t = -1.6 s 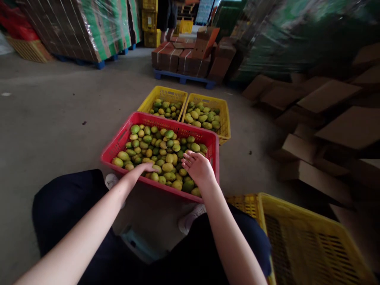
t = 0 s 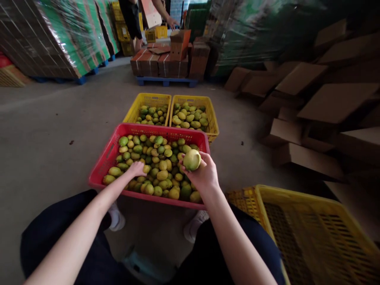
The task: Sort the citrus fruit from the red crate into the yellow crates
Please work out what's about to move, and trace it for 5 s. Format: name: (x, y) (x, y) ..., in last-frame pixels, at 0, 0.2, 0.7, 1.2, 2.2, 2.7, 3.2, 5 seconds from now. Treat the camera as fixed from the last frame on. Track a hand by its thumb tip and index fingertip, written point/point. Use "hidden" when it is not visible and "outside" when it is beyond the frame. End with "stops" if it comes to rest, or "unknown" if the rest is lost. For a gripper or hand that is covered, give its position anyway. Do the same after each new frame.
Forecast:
oval green citrus fruit: (192, 160) (184, 163) (164, 181) (173, 170) (170, 157) (168, 159) (167, 161) hidden
bright yellow lemon: (147, 169) (144, 151) (137, 165) (139, 153) (145, 157) (145, 160) (145, 159) (147, 171)
left hand: (147, 175)/(145, 168) (145, 157)/(142, 149) (130, 155)/(145, 161) (130, 143)/(149, 153) (153, 171)/(143, 147) (152, 171)/(146, 149) (151, 169)/(146, 149) (142, 158)/(151, 159)
right hand: (199, 153)/(194, 152) (190, 153)/(185, 154) (166, 172)/(164, 170) (174, 159)/(166, 166) (165, 164)/(175, 151) (167, 166)/(171, 156) (169, 165)/(169, 155) unknown

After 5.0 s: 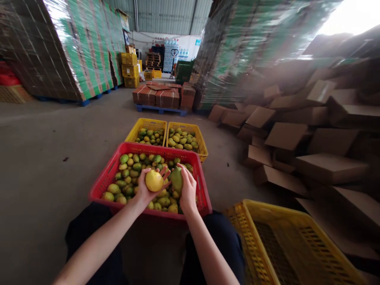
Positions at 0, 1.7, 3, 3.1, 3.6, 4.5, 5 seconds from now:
oval green citrus fruit: hidden (150, 175) (152, 173) (151, 172) (154, 173) (158, 170) (158, 169)
bright yellow lemon: (154, 180) (165, 174) (173, 173) stops
left hand: (151, 169)/(158, 170) (141, 161)/(149, 167) (149, 162)/(154, 159) (149, 162)/(153, 159) (151, 163)/(156, 160) (152, 162)/(157, 154) (151, 162)/(155, 154)

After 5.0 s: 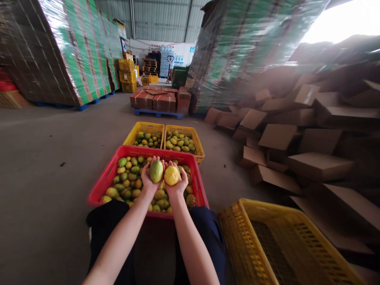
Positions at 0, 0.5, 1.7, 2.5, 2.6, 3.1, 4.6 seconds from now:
oval green citrus fruit: (156, 171) (155, 173) (154, 171) (152, 169) (153, 170) (155, 180) (158, 184)
bright yellow lemon: (172, 175) (172, 177) (170, 172) (176, 174) (179, 175) (185, 193) (176, 189)
left hand: (150, 164)/(153, 156) (151, 162)/(154, 159) (150, 167)/(155, 161) (147, 166)/(157, 163) (147, 165)/(158, 164) (160, 180)/(160, 175) (168, 194)/(164, 179)
right hand: (181, 169)/(176, 164) (179, 168)/(176, 168) (176, 169)/(172, 165) (182, 170)/(179, 169) (184, 171)/(182, 170) (181, 192)/(185, 184) (170, 192)/(174, 179)

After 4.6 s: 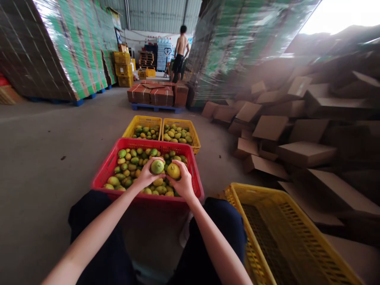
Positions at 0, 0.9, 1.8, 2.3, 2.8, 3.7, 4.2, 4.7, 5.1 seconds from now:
oval green citrus fruit: (157, 167) (154, 165) (129, 162) (131, 165) (145, 248) hidden hidden hidden hidden
bright yellow lemon: (173, 171) (174, 167) (156, 150) hidden hidden hidden hidden hidden hidden
left hand: (166, 175)/(162, 163) (150, 157)/(156, 151) (124, 157)/(128, 151) (125, 158)/(129, 154) (158, 256)/(159, 258) (145, 188)/(142, 190) unknown
right hand: (168, 174)/(172, 162) (180, 158)/(174, 157) (161, 146)/(157, 148) (159, 169)/(156, 170) (187, 174)/(186, 172) (202, 172)/(199, 171) (192, 169)/(191, 167) (184, 168)/(185, 167) (178, 169)/(179, 168)

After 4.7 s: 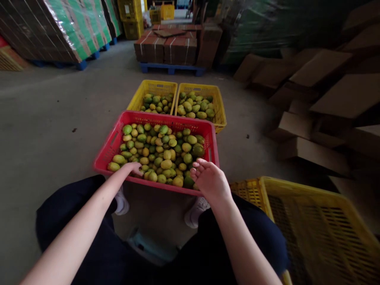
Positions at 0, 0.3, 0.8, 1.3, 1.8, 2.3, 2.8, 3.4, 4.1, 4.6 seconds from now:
large pale green citrus fruit: hidden hidden (183, 172) (183, 168) (193, 154) (199, 143) (183, 153) (182, 157) (185, 150) (184, 144)
small yellow-green citrus fruit: hidden hidden hidden hidden (155, 140) (157, 150) (160, 153) (163, 154) (164, 149) (163, 141)
left hand: (148, 168)/(147, 168) (148, 167)/(145, 166) (154, 162)/(162, 155) unknown
right hand: (200, 162)/(201, 160) (192, 161)/(192, 161) (183, 155)/(179, 158) (190, 156)/(183, 158) (196, 148)/(198, 143) (190, 150)/(208, 139) (176, 160)/(188, 153) (194, 141)/(173, 153) (175, 158)/(191, 144) (192, 146)/(187, 142)

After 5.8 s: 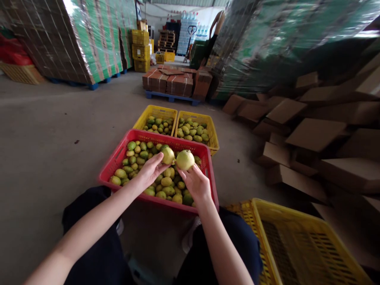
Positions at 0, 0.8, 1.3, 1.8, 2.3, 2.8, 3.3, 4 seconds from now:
large pale green citrus fruit: (185, 160) (185, 163) (186, 167) (189, 170) (186, 177) (183, 177) (181, 181) (185, 170)
small yellow-green citrus fruit: (167, 155) (167, 154) (164, 162) (167, 166) (160, 169) (160, 171) (160, 171) (164, 165)
left hand: (164, 155)/(166, 153) (168, 158)/(169, 155) (173, 168)/(173, 156) (176, 174)/(173, 161) (160, 159)/(168, 163) (158, 160)/(165, 164) (160, 156)/(164, 162) (162, 156)/(166, 151)
right hand: (193, 165)/(186, 161) (192, 165)/(190, 161) (189, 165)/(184, 161) (183, 175)/(192, 166) (189, 165)/(181, 169) (188, 166)/(182, 168) (189, 166)/(180, 170) (192, 161)/(187, 158)

